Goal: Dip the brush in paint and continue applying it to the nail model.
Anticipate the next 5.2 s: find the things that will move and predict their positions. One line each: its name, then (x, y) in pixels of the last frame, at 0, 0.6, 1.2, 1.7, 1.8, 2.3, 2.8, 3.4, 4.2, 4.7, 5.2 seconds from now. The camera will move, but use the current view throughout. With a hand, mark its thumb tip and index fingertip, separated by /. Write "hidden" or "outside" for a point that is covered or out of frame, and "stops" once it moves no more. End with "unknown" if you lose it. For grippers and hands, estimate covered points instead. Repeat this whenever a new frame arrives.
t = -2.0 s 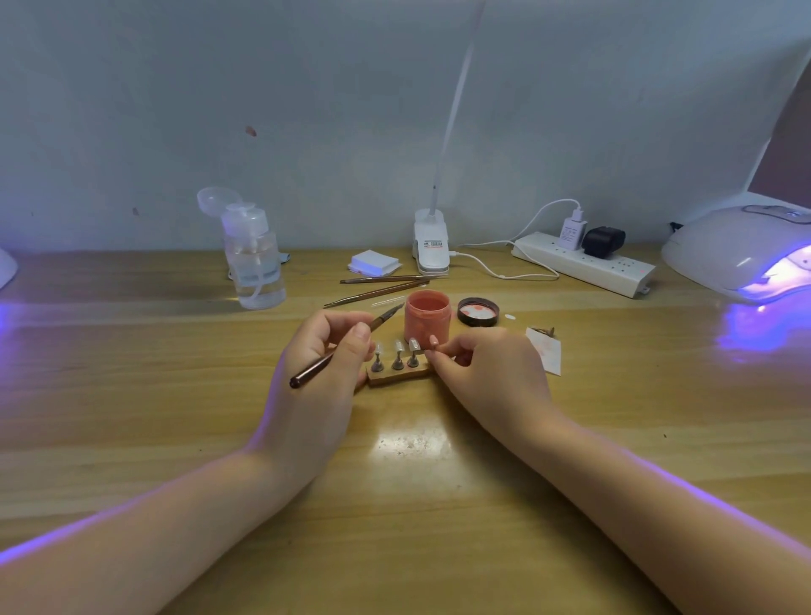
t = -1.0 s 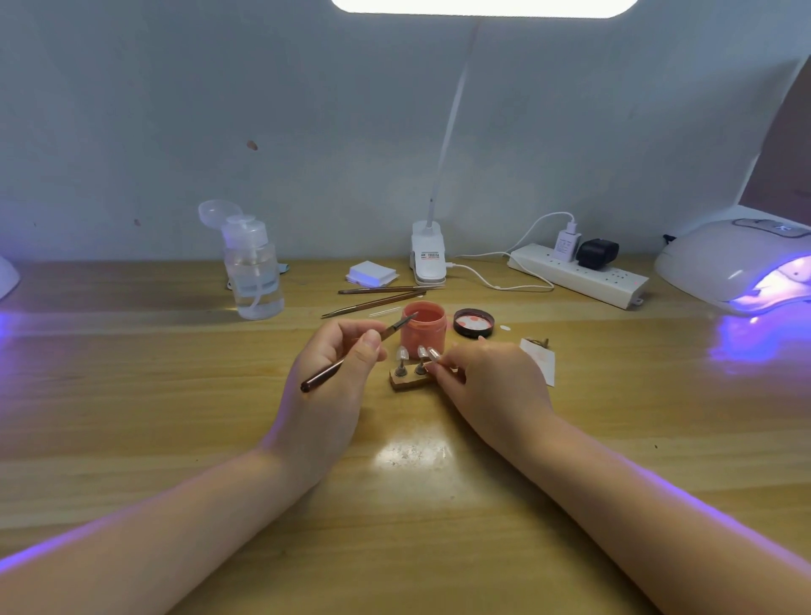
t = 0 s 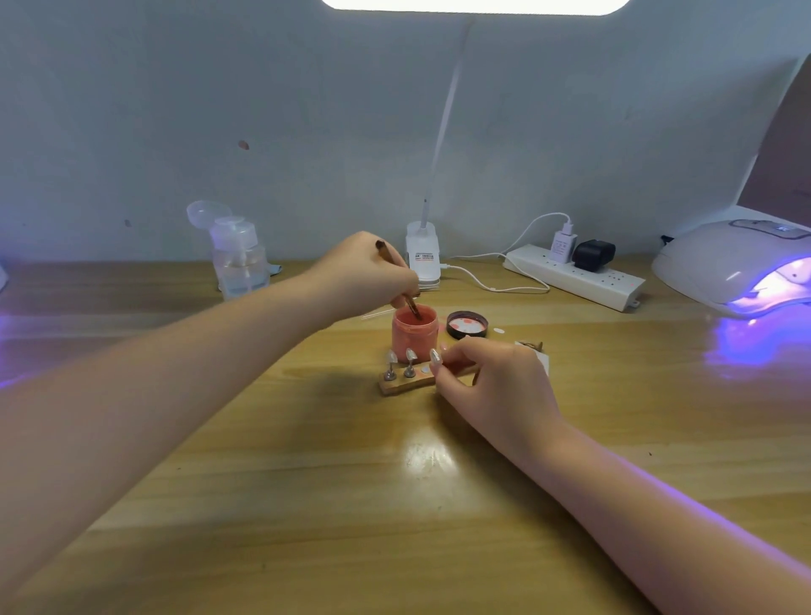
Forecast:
brown-handled nail brush: (399, 279) (354, 271) (333, 333) (349, 378) (353, 378) (359, 384) (353, 393) (359, 382) (364, 396) (354, 391) (357, 378)
nail tip on metal stand: (438, 359) (428, 354) (434, 343) stops
left hand: (413, 280)/(417, 296) (365, 270)/(379, 280) (345, 318)/(368, 321) (369, 359)/(391, 350) (374, 362)/(391, 352) (382, 369)/(398, 360) (378, 374)/(398, 365) (386, 367)/(399, 352) (386, 382)/(407, 372) (378, 371)/(399, 361) (379, 364)/(399, 347)
right hand: (437, 360)/(438, 364) (426, 363)/(424, 357) (433, 352)/(430, 346) (435, 351)/(432, 344) stops

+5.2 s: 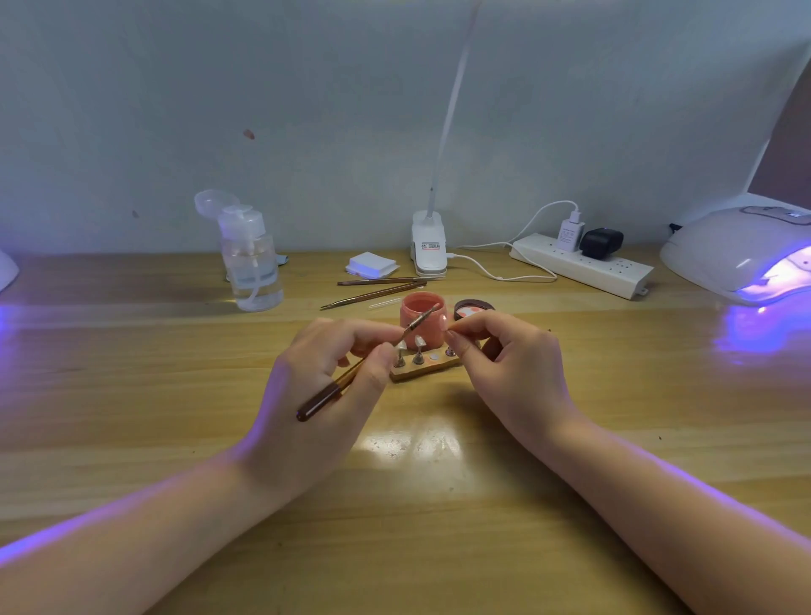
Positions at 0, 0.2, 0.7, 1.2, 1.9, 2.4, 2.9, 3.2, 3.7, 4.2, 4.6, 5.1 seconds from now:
brown-handled nail brush: (369, 361) (361, 375) (366, 360) (371, 371) (379, 366) (380, 380) (368, 382) (371, 366) (370, 370) (377, 369) (376, 381) (372, 375)
left hand: (390, 348)/(410, 331) (383, 350)/(408, 346) (384, 344)/(407, 333) (392, 355)/(413, 345) (409, 356)/(422, 334) (403, 369)/(423, 357) (391, 366)/(412, 359) (390, 351)/(413, 346) (391, 352)/(416, 342) (396, 355)/(417, 344) (399, 366)/(416, 362) (395, 357)/(413, 349)

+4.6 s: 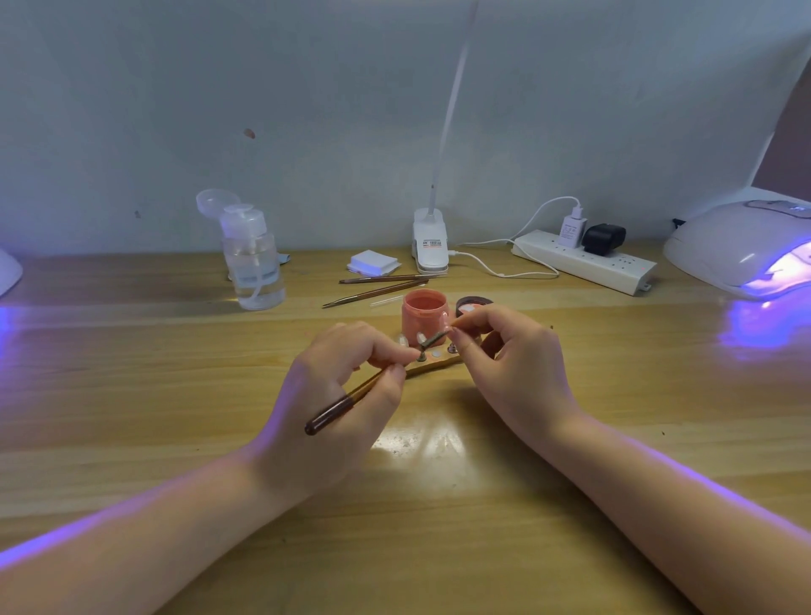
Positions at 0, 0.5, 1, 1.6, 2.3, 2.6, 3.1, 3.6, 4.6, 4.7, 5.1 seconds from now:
brown-handled nail brush: (378, 378) (374, 371) (374, 357) (365, 367) (363, 369) (364, 363) (365, 353) (370, 372) (371, 360) (368, 354) (367, 355)
left hand: (401, 363)/(418, 358) (397, 354)/(414, 346) (397, 341)/(413, 333) (386, 348)/(406, 347) (387, 347)/(407, 347) (381, 347)/(403, 348) (381, 337)/(404, 332) (392, 357)/(412, 349) (391, 346)/(408, 338) (391, 337)/(408, 328) (388, 336)/(405, 331)

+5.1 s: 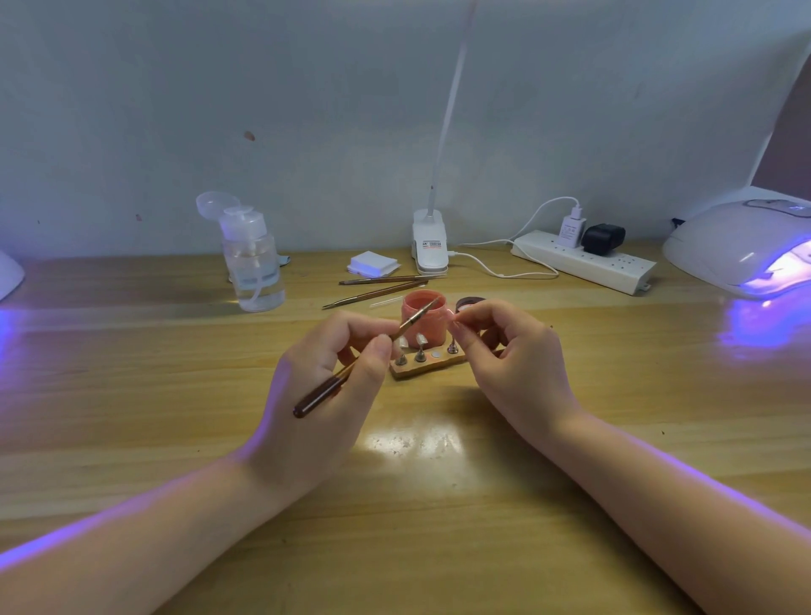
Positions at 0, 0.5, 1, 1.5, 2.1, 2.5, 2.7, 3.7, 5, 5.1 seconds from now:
brown-handled nail brush: (366, 356) (369, 365) (373, 361) (362, 375) (337, 340) (337, 340) (338, 341) (337, 341) (406, 266) (390, 257)
nail tip on metal stand: (452, 317) (451, 316) (453, 315) (454, 315) (441, 302) (427, 335) (429, 336) stops
left hand: (388, 337)/(404, 332) (387, 346)/(404, 343) (391, 343)/(413, 337) (382, 354)/(405, 354) (350, 320)/(368, 320) (344, 324)/(367, 320) (345, 324)/(367, 320) (343, 322)/(366, 320) (416, 266)/(419, 274) (396, 254)/(405, 266)
right hand: (452, 330)/(450, 326) (454, 329)/(448, 325) (453, 327)/(451, 326) (455, 325)/(455, 326) (445, 305)/(437, 311) (431, 338)/(435, 348) (433, 334)/(436, 348) (411, 344)/(414, 341) (434, 354)/(431, 348) (434, 351)/(431, 347)

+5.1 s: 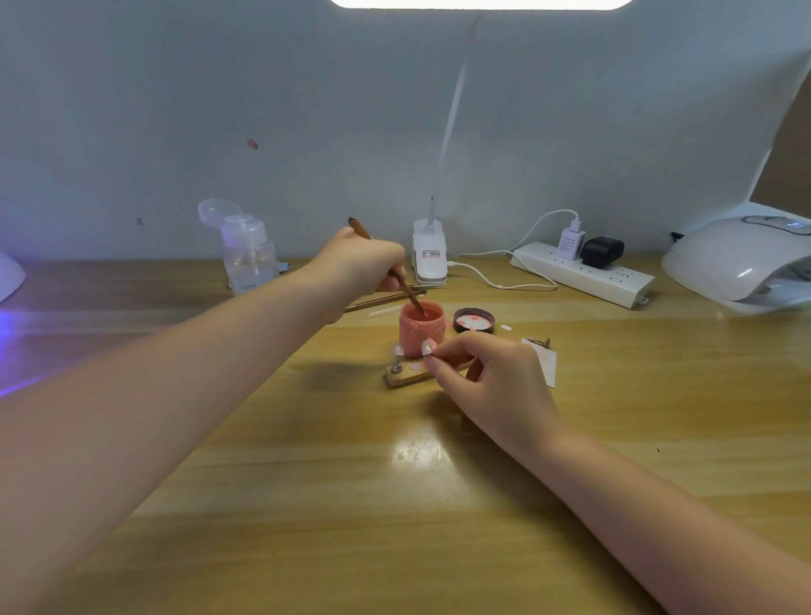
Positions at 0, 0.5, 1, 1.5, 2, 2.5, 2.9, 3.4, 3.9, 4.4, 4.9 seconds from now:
brown-handled nail brush: (389, 268) (333, 289) (338, 348) (358, 379) (364, 380) (362, 376) (362, 379) (347, 390) (357, 376) (356, 382) (350, 354)
nail tip on metal stand: (428, 354) (430, 349) (438, 335) (442, 334) stops
left hand: (395, 264)/(404, 276) (336, 289)/(353, 293) (357, 331)/(371, 321) (378, 368)/(398, 351) (388, 371)/(399, 351) (380, 366)/(400, 347) (383, 367)/(401, 347) (368, 368)/(393, 364) (378, 365)/(398, 348) (377, 365)/(399, 355) (375, 333)/(393, 332)
right hand: (431, 362)/(428, 358) (432, 360)/(429, 355) (436, 345)/(434, 341) (442, 344)/(437, 336) stops

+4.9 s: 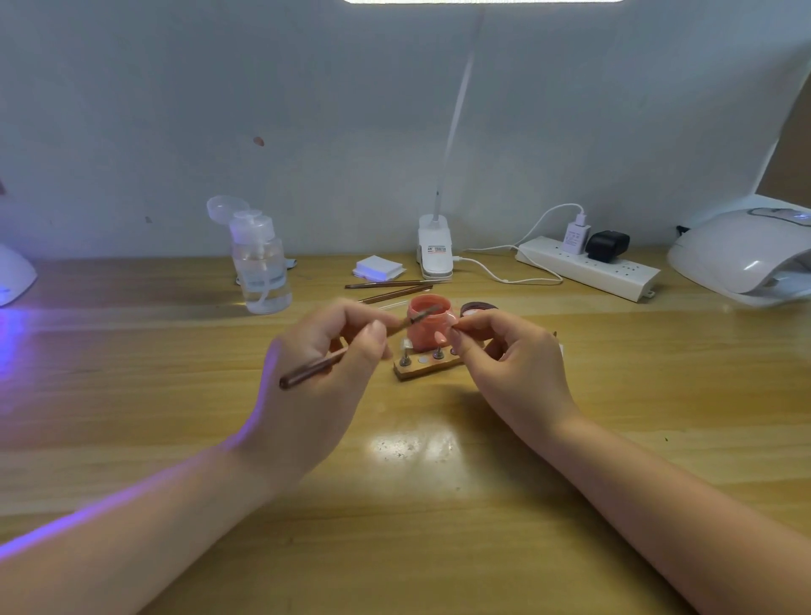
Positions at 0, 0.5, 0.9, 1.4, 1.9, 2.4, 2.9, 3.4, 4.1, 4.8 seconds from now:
brown-handled nail brush: (361, 345) (413, 265) (397, 267) (341, 295) (369, 356) (380, 370) (379, 366) (378, 376) (380, 253) (385, 271)
left hand: (386, 325)/(403, 324) (417, 260)/(427, 281) (401, 262)/(416, 277) (345, 291)/(363, 296) (388, 344)/(404, 320) (400, 360)/(415, 342) (400, 355)/(413, 337) (400, 358)/(416, 347) (389, 248)/(399, 267) (396, 271)/(398, 277)

